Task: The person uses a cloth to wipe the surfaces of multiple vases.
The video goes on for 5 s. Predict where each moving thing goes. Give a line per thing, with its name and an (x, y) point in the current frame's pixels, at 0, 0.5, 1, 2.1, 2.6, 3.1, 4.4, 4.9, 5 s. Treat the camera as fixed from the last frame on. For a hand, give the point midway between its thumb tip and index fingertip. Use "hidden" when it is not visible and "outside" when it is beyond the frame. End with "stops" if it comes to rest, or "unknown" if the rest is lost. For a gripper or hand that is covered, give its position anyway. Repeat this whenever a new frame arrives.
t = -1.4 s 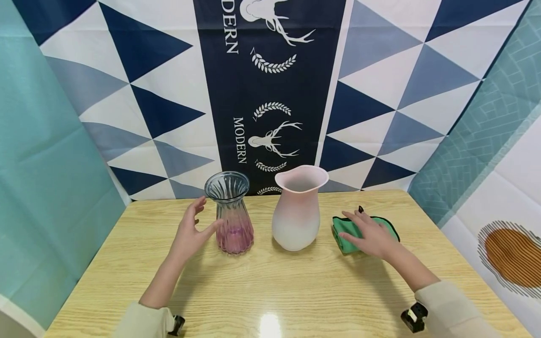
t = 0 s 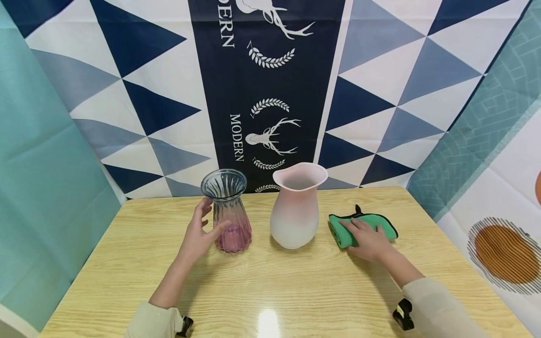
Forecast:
green cleaning cloth: (362, 229) (360, 227) (359, 223) (357, 233) (343, 239) (322, 243) (272, 245) (263, 233) (262, 232)
right hand: (353, 234) (347, 229) (358, 218) (359, 214) (347, 226) (326, 231) (278, 228) (269, 212) (267, 211)

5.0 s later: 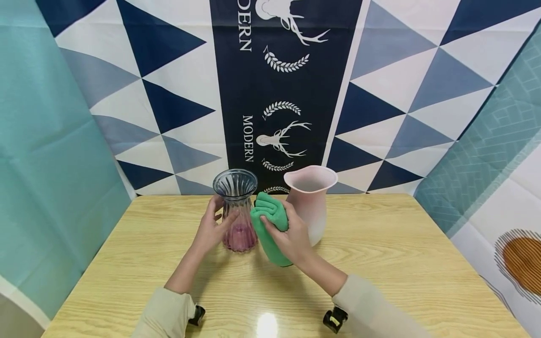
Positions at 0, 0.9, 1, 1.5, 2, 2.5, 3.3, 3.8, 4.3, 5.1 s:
green cleaning cloth: (271, 228) (260, 223) (258, 223) (257, 226) (263, 241) (258, 226) (258, 239) (261, 245) (260, 229) (261, 244)
right hand: (276, 210) (266, 205) (263, 206) (259, 211) (263, 219) (262, 207) (260, 217) (262, 221) (262, 208) (261, 222)

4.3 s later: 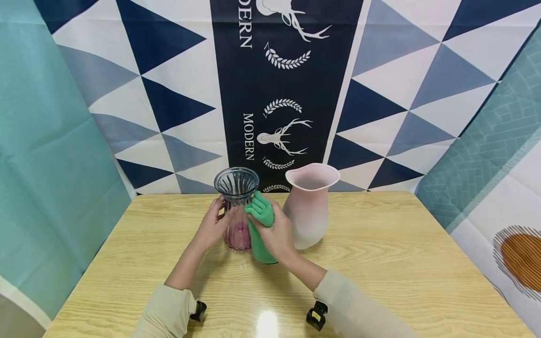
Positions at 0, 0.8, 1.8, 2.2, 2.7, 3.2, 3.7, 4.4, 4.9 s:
green cleaning cloth: (261, 227) (263, 242) (264, 224) (262, 233) (266, 247) (264, 237) (261, 229) (264, 243) (265, 243)
right hand: (263, 206) (263, 221) (266, 201) (262, 211) (263, 224) (264, 216) (262, 208) (262, 222) (262, 221)

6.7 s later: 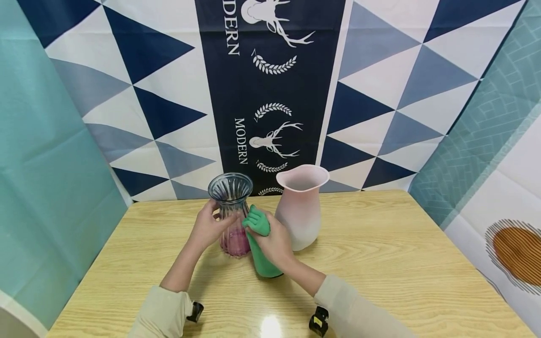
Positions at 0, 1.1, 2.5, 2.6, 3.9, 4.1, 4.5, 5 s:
green cleaning cloth: (260, 241) (263, 245) (260, 237) (260, 239) (258, 230) (258, 225) (257, 226) (258, 233)
right hand: (259, 219) (261, 223) (258, 216) (258, 217) (259, 209) (260, 205) (258, 206) (257, 213)

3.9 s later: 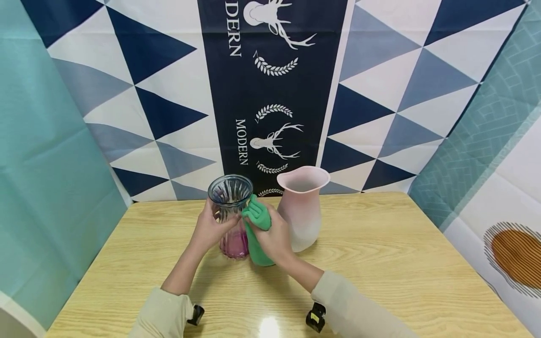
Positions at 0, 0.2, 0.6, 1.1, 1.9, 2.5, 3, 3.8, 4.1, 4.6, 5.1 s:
green cleaning cloth: (259, 231) (258, 226) (257, 227) (258, 234) (262, 250) (263, 246) (260, 230) (259, 235) (260, 241) (260, 243) (259, 232)
right hand: (260, 210) (261, 206) (259, 207) (257, 214) (260, 228) (261, 223) (260, 208) (258, 215) (259, 220) (256, 219) (258, 209)

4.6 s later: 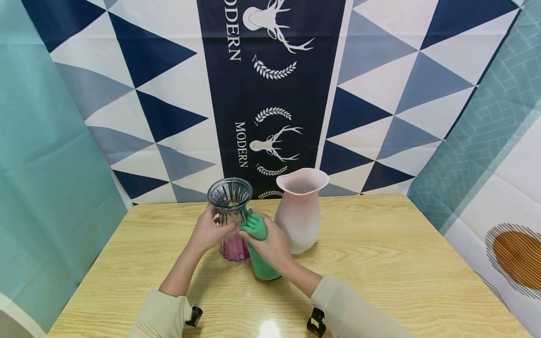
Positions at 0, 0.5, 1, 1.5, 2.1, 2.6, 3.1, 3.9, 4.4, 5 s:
green cleaning cloth: (260, 245) (258, 234) (258, 238) (262, 249) (263, 248) (258, 234) (258, 236) (264, 250) (260, 233) (258, 237)
right hand: (256, 221) (257, 210) (255, 213) (257, 226) (259, 223) (257, 210) (256, 212) (258, 226) (259, 210) (256, 212)

